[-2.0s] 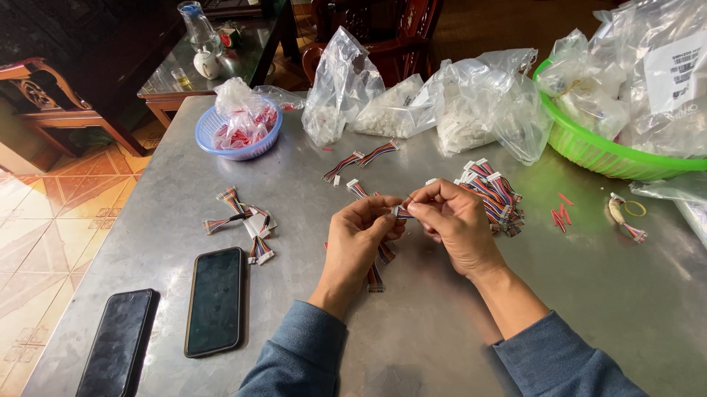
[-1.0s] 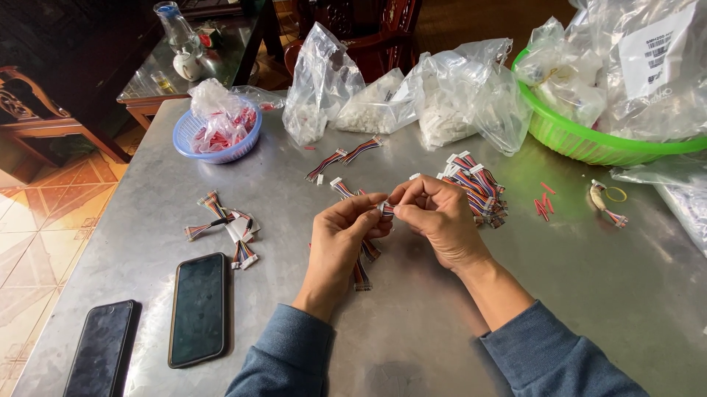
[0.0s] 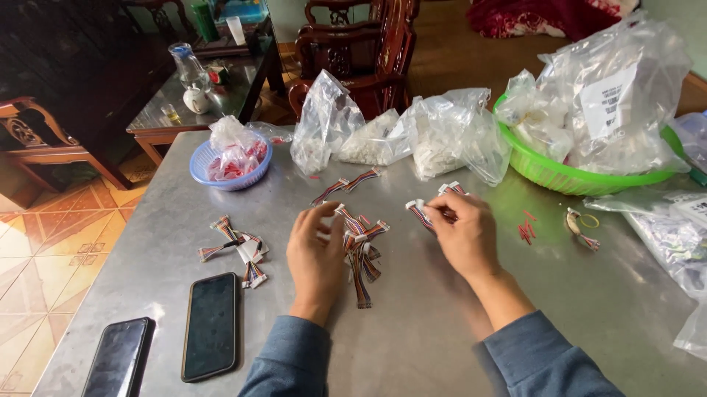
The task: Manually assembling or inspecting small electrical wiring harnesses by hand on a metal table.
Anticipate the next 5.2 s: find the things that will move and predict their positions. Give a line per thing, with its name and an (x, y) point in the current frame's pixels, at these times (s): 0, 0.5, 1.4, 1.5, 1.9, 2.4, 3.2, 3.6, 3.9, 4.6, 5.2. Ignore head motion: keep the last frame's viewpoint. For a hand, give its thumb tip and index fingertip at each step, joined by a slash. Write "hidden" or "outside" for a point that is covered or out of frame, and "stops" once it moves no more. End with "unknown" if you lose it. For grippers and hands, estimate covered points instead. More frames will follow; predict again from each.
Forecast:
multicolored wire harness: (424, 215) (408, 204) stops
multicolored wire harness: (372, 233) (366, 232) (391, 212) (392, 212) (388, 217) (387, 216) (387, 225) (398, 233) (399, 234) (395, 221) (403, 220)
left hand: (340, 219)/(337, 204) (360, 242)/(357, 233) (365, 228)/(358, 225) (373, 229)/(365, 224) (380, 241)/(380, 238) (385, 247)/(387, 246) (385, 245)/(387, 250) (395, 254)/(397, 259) (396, 259)/(397, 264) (390, 240)/(395, 245) (372, 252)/(370, 243)
right hand: (427, 209)/(428, 209) (391, 239)/(369, 222) (395, 223)/(390, 219) (389, 222)/(388, 218) (377, 227)/(377, 228) (380, 222)/(377, 229) (376, 228)/(384, 233) (391, 215)/(397, 217) (393, 214)/(401, 215) (377, 220)/(381, 227) (391, 214)/(394, 216)

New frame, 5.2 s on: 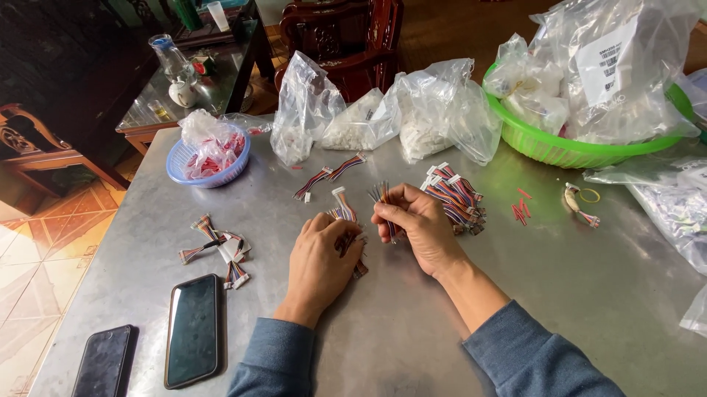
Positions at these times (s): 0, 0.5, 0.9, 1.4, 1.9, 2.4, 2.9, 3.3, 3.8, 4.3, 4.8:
multicolored wire harness: (387, 212) (384, 208) (378, 213) (381, 213) (379, 216) (376, 216) (372, 215) (371, 215) (372, 219) (369, 220) (366, 219)
left hand: (359, 245)/(357, 235) (358, 231)/(359, 222) (353, 221)/(356, 218) (350, 221)/(355, 205) (353, 224)/(356, 206) (352, 227)/(356, 210) stops
right hand: (375, 205)/(379, 206) (369, 216)/(373, 215) (365, 224)/(370, 220) (366, 227)/(373, 225) (365, 229)/(373, 228) (363, 228)/(369, 228) (361, 223)/(364, 224) (363, 222)/(368, 223) (368, 223)/(372, 227) (364, 224)/(371, 229) (364, 227)/(368, 228)

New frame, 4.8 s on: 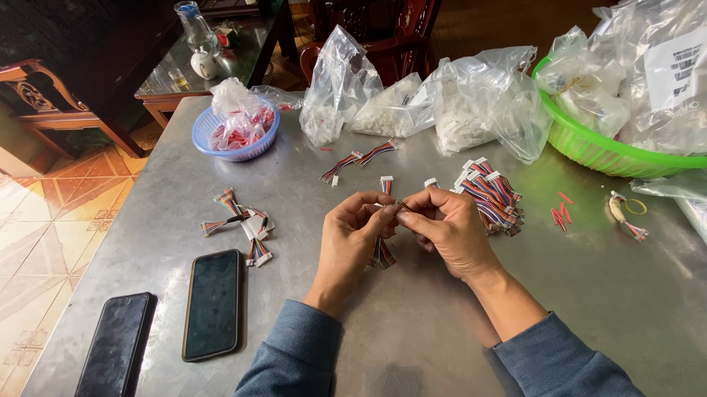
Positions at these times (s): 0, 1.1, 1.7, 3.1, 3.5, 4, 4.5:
right hand: (400, 216)/(404, 218) (405, 215)/(413, 218) (399, 214)/(404, 211) (406, 214)/(417, 211) (403, 213)/(412, 212) (400, 217)/(405, 216) (409, 210)/(420, 211)

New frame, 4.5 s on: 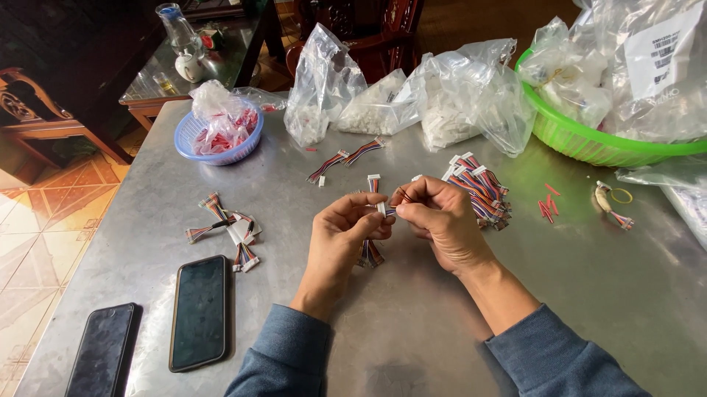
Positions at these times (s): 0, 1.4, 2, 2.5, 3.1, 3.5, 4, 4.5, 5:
right hand: (395, 209)/(406, 209) (388, 211)/(394, 211) (389, 211)/(397, 210) (395, 210)/(406, 209) (390, 213)/(396, 212) (383, 216)/(389, 214) (383, 217)/(389, 213) (386, 213)/(393, 208) (395, 206)/(404, 207)

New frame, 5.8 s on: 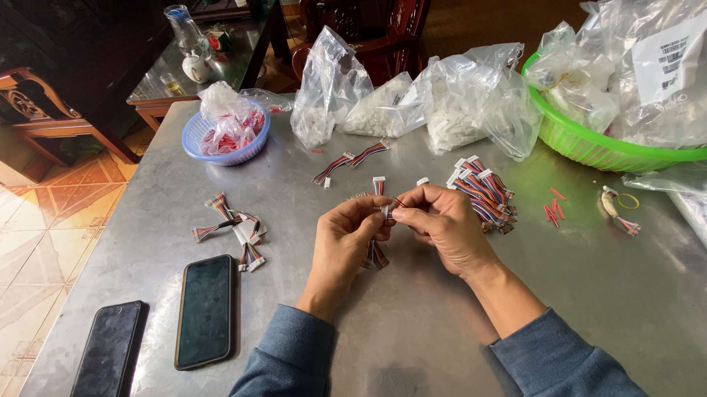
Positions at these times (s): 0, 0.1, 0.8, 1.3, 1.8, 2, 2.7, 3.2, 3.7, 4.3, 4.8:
multicolored wire harness: (394, 210) (393, 210) (395, 211) (395, 211) (394, 211) (392, 215) (395, 214) (394, 216) (391, 216) (462, 192) (460, 202)
small white connector housing: (386, 212) (386, 212) (386, 211) (386, 209) (387, 211) (386, 213) (386, 211) (387, 213) (387, 214) (445, 184) hidden
left hand: (381, 216)/(388, 203) (381, 217)/(388, 205) (385, 213)/(390, 205) (384, 213)/(389, 202) (385, 214)/(390, 203) (384, 216)/(390, 205) (386, 214)/(390, 204) (384, 216)/(389, 204) (383, 217)/(389, 204) (352, 213)/(341, 222) (355, 226)/(343, 230)
right hand: (393, 212)/(397, 214) (393, 213)/(397, 212) (397, 210)/(404, 213) (400, 212)/(407, 215) (398, 214)/(402, 218) (394, 215)/(399, 218) (400, 210)/(404, 215) (401, 216)/(406, 220) (393, 215)/(398, 218) (454, 189)/(461, 186) (392, 232)/(382, 221)

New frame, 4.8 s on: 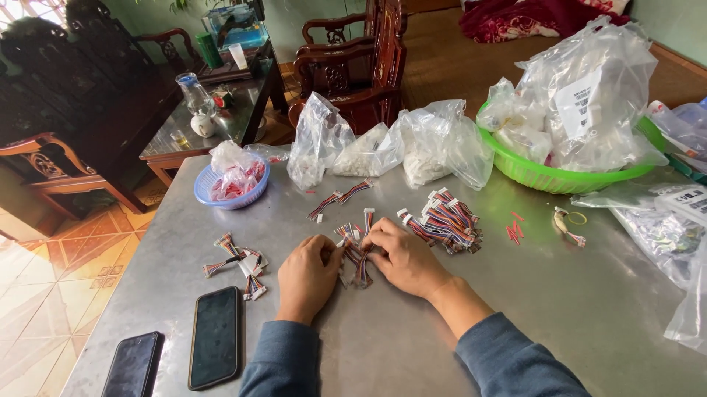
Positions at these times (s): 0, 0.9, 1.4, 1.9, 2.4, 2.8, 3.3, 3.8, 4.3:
multicolored wire harness: (359, 254) (363, 236) (364, 237) (375, 237) (380, 243) (367, 269) (390, 235) (384, 228) (373, 232)
small white connector housing: hidden hidden hidden hidden hidden (347, 276) (342, 267) (357, 244) (353, 235)
left hand: (342, 252)/(333, 257) (349, 243)/(352, 239) (365, 250)/(367, 246) (366, 252)/(376, 256) (375, 259)/(381, 262) (341, 264)/(341, 282) (356, 274)/(350, 269) (354, 246)/(355, 240) (349, 236)/(350, 231)
right hand: (374, 256)/(365, 246) (376, 228)/(380, 223) (359, 242)/(361, 245) (358, 246)/(365, 246) (376, 221)/(383, 231) (349, 265)/(355, 268) (375, 233)/(376, 235) (373, 233)/(376, 236) (359, 240)/(362, 243)

